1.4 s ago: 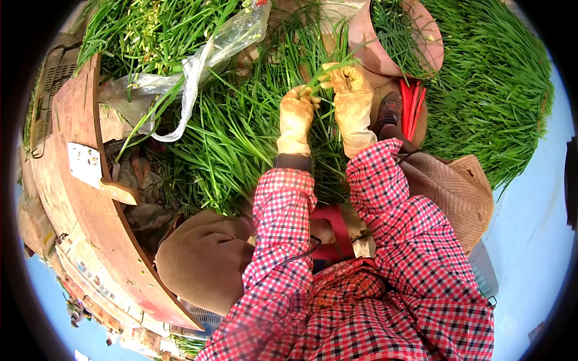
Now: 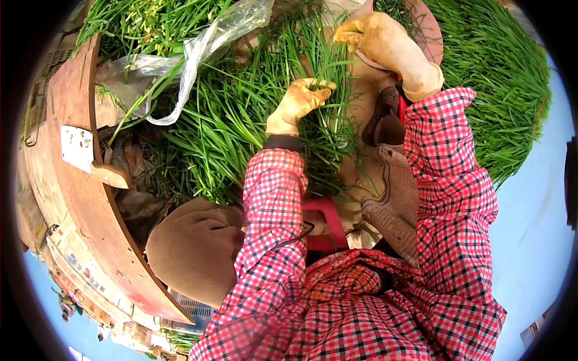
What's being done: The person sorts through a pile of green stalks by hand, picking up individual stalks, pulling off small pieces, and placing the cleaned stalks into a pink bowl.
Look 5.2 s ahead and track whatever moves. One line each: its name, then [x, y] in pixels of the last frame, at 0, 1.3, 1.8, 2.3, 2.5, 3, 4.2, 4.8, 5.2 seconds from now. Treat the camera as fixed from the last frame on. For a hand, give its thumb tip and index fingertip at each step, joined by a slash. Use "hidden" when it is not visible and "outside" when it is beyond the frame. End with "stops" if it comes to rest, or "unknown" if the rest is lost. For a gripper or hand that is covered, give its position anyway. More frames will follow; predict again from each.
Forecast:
small bunch of green stalks: [318, 76] [292, 71] [267, 76] [244, 82] hidden hidden hidden hidden hidden
single thin green stalk: [341, 45] [418, 55] hidden hidden hidden hidden hidden hidden hidden
few long green stalks: hidden hidden hidden hidden [310, 70] [323, 55] [301, 48] [300, 60] [312, 49]
left hand: [330, 91]/[334, 86] [305, 84]/[307, 84] [282, 87]/[286, 87] [265, 86]/[266, 86] [254, 85]/[239, 84] [326, 72]/[288, 59] [316, 81]/[320, 77] [319, 82]/[325, 84] [318, 86]/[321, 92]
right hand: [344, 38]/[339, 35] [437, 53]/[432, 54] [413, 18]/[410, 6] [302, 87]/[315, 82] [307, 95]/[312, 88] [316, 104]/[321, 93] [319, 44]/[314, 40] [340, 37]/[331, 37] [327, 59]/[323, 53]

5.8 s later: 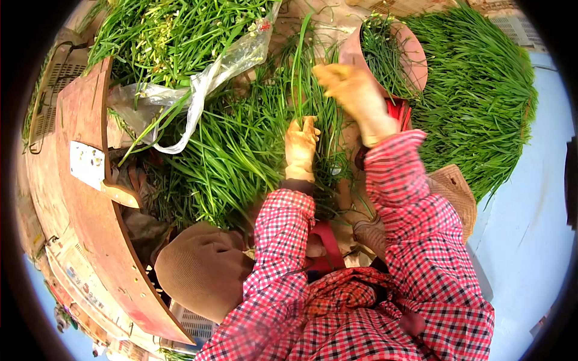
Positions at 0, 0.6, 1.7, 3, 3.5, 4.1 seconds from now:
few long green stalks: [298, 90] [310, 100] [303, 94] hidden hidden hidden
handful of green stalks: hidden hidden hidden [322, 92] [331, 101] [311, 117]
left hand: [312, 118]/[315, 122] [313, 122]/[304, 125] [313, 118]/[319, 126] [280, 114]/[271, 110] [306, 118]/[303, 110] [318, 122]/[321, 120]
right hand: [324, 72]/[330, 69] [302, 80]/[319, 88] [328, 85]/[318, 89] [309, 109]/[337, 107] [332, 121]/[330, 122] [391, 138]/[389, 126]

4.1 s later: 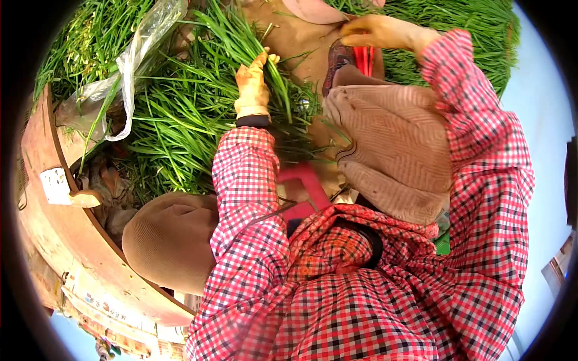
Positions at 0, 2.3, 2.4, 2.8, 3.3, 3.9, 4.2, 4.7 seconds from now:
handful of green stalks: [255, 52] [248, 54] [242, 58] [243, 55] [249, 53] [259, 59] stops
left hand: [261, 54]/[266, 52] [251, 79]/[263, 66] [258, 80]/[251, 73] [255, 70]/[242, 70] [252, 70]/[256, 63] [257, 75]/[257, 72] [259, 73]/[258, 70] [271, 70]/[268, 63]
right hand: [348, 48]/[344, 38] outside outside outside outside outside outside outside

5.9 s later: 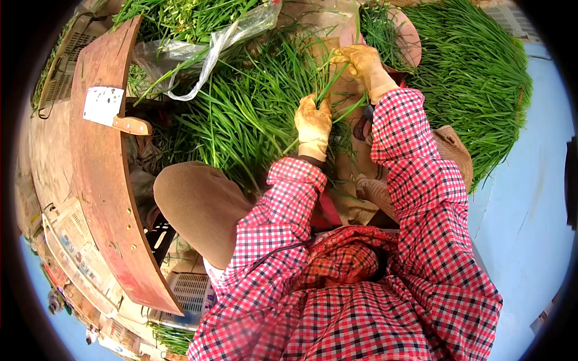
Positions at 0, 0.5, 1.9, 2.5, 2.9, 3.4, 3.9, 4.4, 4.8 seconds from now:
handful of green stalks: [323, 87] [321, 86] [329, 94] [318, 98] [314, 97] [277, 108] [283, 104] [249, 140] hidden
single long green leaf: hidden hidden [345, 87] [357, 88] hidden hidden hidden hidden hidden
left hand: [325, 98]/[319, 98] [320, 98]/[315, 95] [335, 100]/[337, 104] [317, 99]/[321, 102] [311, 97]/[317, 97] [264, 110]/[268, 111] [284, 112]/[289, 112] [243, 135]/[240, 134] [258, 76]/[250, 69]
right hand: [343, 69]/[330, 58] [343, 48]/[341, 45] [356, 50]/[349, 51] [390, 46]/[385, 35] [424, 16]/[429, 12] [291, 79]/[284, 82] [309, 60]/[298, 64] [327, 40]/[317, 39] [320, 99]/[335, 87]

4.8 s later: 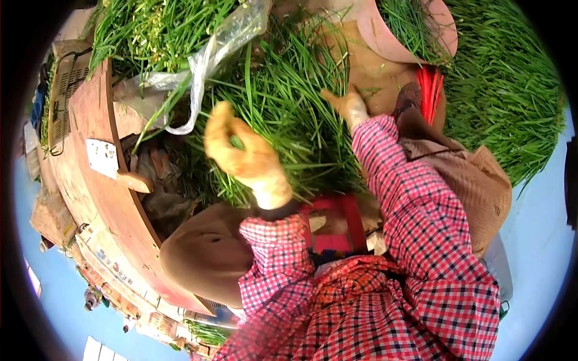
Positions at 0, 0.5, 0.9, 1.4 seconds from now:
handful of green stalks: hidden [325, 82] [294, 83] [304, 78]
left hand: [242, 116]/[231, 111] [310, 110]/[306, 107] [318, 103]/[313, 98] [324, 115]/[325, 115]
right hand: [333, 96]/[349, 80] [331, 109]/[331, 100] [320, 130]/[319, 116] [335, 58]/[332, 48]

